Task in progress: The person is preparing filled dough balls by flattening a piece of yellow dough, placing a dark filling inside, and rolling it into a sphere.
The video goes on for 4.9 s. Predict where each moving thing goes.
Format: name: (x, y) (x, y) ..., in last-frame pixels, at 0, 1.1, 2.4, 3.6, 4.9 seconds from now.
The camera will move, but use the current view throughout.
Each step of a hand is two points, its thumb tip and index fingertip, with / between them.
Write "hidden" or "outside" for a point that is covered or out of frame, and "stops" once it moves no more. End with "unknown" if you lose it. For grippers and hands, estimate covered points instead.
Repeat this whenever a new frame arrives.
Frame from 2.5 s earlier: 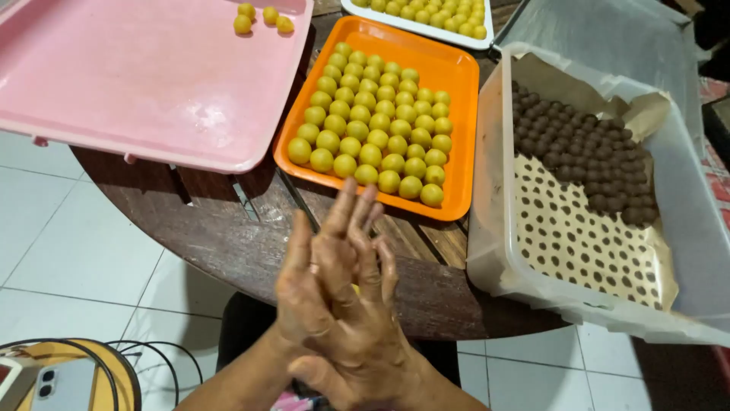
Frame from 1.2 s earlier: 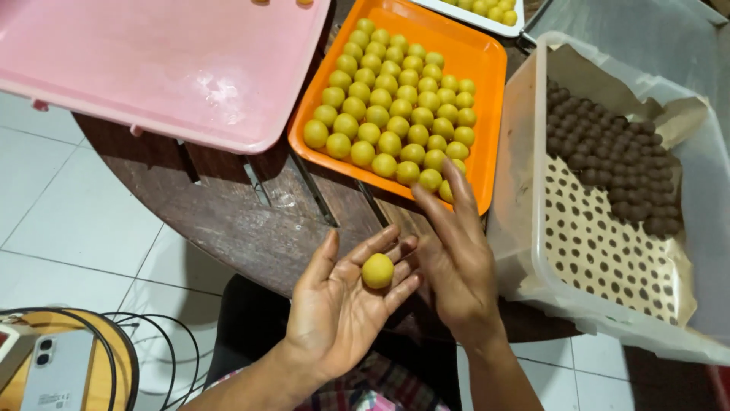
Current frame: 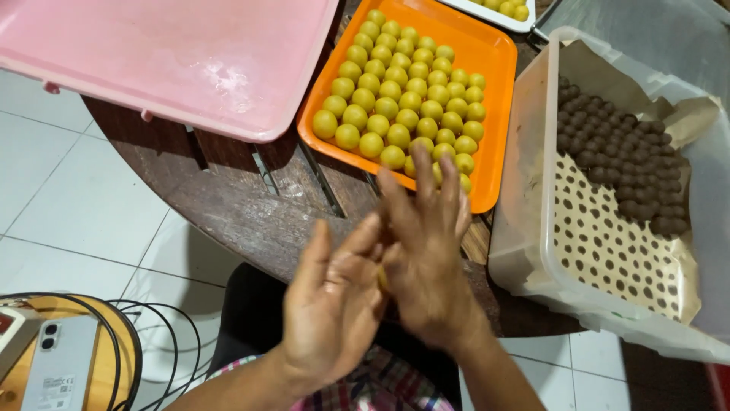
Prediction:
yellow dough ball: (382, 277) (372, 284) (406, 264) hidden hidden
left hand: (322, 221)/(408, 197) (339, 218)/(406, 218) (345, 213)/(423, 200) (336, 213)/(368, 167) (376, 228)/(433, 170)
right hand: (393, 247)/(390, 168) (388, 312)/(401, 230) (424, 217)/(400, 153) (347, 254)/(357, 175) (397, 230)/(411, 163)

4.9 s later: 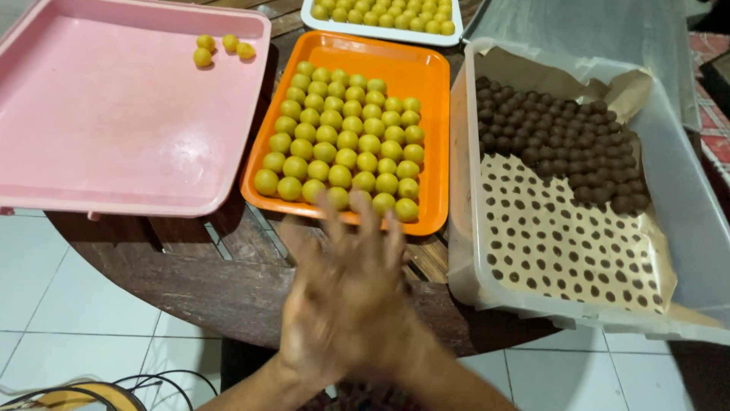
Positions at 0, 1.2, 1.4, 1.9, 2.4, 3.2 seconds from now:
yellow dough ball: hidden (333, 287) (341, 272) (360, 240) (405, 66) hidden
left hand: (287, 289)/(331, 222) (287, 221)/(357, 197) (311, 230)/(383, 206) (356, 214)/(377, 217) (413, 69)/(420, 53) (402, 85)/(402, 85)
right hand: (316, 282)/(315, 218) (313, 277)/(318, 216) (334, 265)/(351, 187) (467, 214)/(487, 148) (506, 215)/(516, 176) (510, 216)/(517, 187)

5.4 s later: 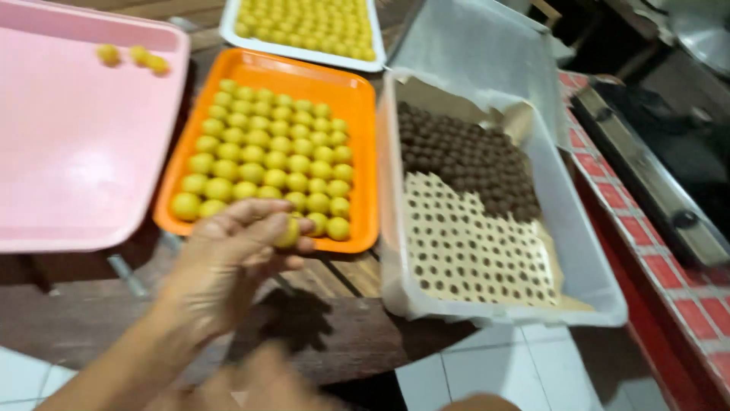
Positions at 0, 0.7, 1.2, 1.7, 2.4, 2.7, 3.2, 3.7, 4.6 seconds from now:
yellow dough ball: (286, 232) (308, 242) (306, 249) (321, 240) (339, 202) (336, 197) (318, 194) (327, 205) (338, 206)
left hand: (283, 224)/(289, 212) (317, 235)/(323, 222) (321, 254)/(317, 228) (331, 236)/(331, 224) (356, 206)/(349, 192) (341, 202)/(341, 184) (335, 208)/(323, 174) (335, 211)/(329, 187) (343, 209)/(343, 194)

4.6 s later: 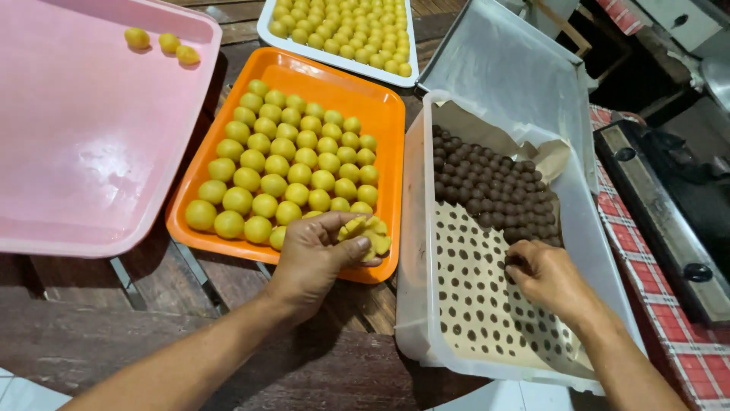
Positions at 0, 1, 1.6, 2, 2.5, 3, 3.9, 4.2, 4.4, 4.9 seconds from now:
yellow dough ball: (366, 235) (354, 215) (353, 220) (343, 218) (344, 217) (347, 201) (338, 213) (342, 208) (341, 213) (347, 217)
dark filling ball: (512, 261) (362, 201) (353, 218) (356, 215) (349, 219) hidden hidden (334, 215) (329, 215) (334, 219)
left hand: (372, 240)/(372, 222) (364, 225)/(364, 205) (359, 214)/(363, 202) (360, 211)/(365, 204) (338, 187)/(359, 195) (344, 188)/(356, 183) (346, 202)/(361, 188) (341, 192)/(352, 192) (335, 192)/(354, 191) (339, 195)/(359, 190)
right hand: (510, 269)/(505, 255) (360, 216)/(351, 191) (352, 231)/(345, 203) (355, 227)/(349, 200) (350, 233)/(344, 210) (374, 209)/(371, 161) (339, 250)/(337, 179) (363, 232)/(355, 167) (362, 236)/(343, 192) (367, 232)/(341, 191)

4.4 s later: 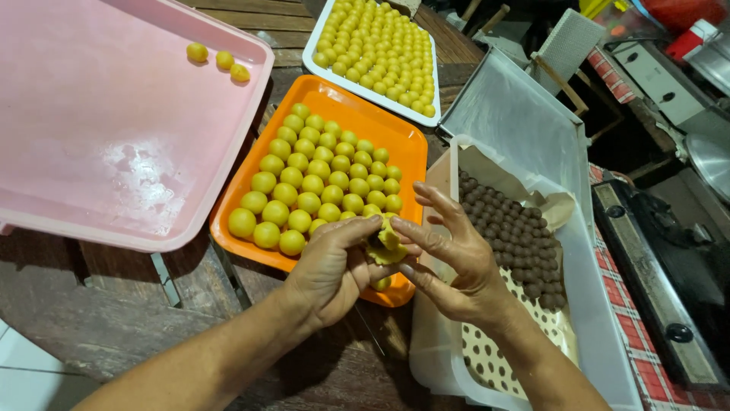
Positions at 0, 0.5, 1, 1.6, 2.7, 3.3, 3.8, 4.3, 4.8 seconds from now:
yellow dough ball: (387, 240) (390, 244) (399, 254) (401, 249) (405, 239) (401, 235) (407, 238) (412, 240) (416, 252)
dark filling ball: (375, 241) (378, 244) hidden hidden hidden (396, 229) (403, 230) (409, 233) (415, 240)
left hand: (382, 220)/(397, 221) (383, 223)/(400, 220) (397, 235)/(408, 234) (398, 235)/(418, 232) (400, 246)/(414, 226) (397, 237)/(396, 221) (399, 242)/(400, 217) (404, 246)/(406, 224) (407, 248)/(405, 236)
right hand: (406, 263)/(397, 222) (407, 260)/(397, 221) (397, 273)/(395, 221) (400, 260)/(393, 224) (404, 258)/(405, 211) (420, 248)/(413, 211) (418, 261)/(413, 208) (420, 258)/(419, 217) (429, 260)/(423, 226)

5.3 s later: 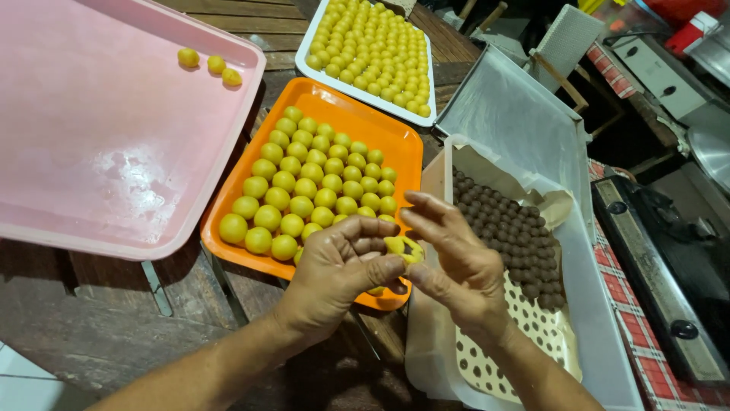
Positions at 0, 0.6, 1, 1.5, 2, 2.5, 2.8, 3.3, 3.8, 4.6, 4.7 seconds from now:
yellow dough ball: (403, 251) (400, 245) (394, 251) (399, 241) (400, 251) (400, 253) (391, 255) (437, 332) outside outside outside
left hand: (398, 262)/(396, 231) (403, 267)/(406, 215) (405, 265)/(394, 235) (393, 253)/(400, 215) (390, 248)/(398, 238) (387, 247)/(405, 249) (385, 240)/(400, 249) (393, 319)/(418, 331) outside (273, 383)/(327, 353) (279, 359)/(329, 349)
right hand: (411, 269)/(407, 216) (427, 261)/(418, 217) (408, 268)/(407, 229) (421, 258)/(421, 219) (408, 267)/(410, 221) (423, 251)/(416, 214) (405, 253)/(392, 228) (453, 357)/(462, 313) outside/(404, 365) outside outside

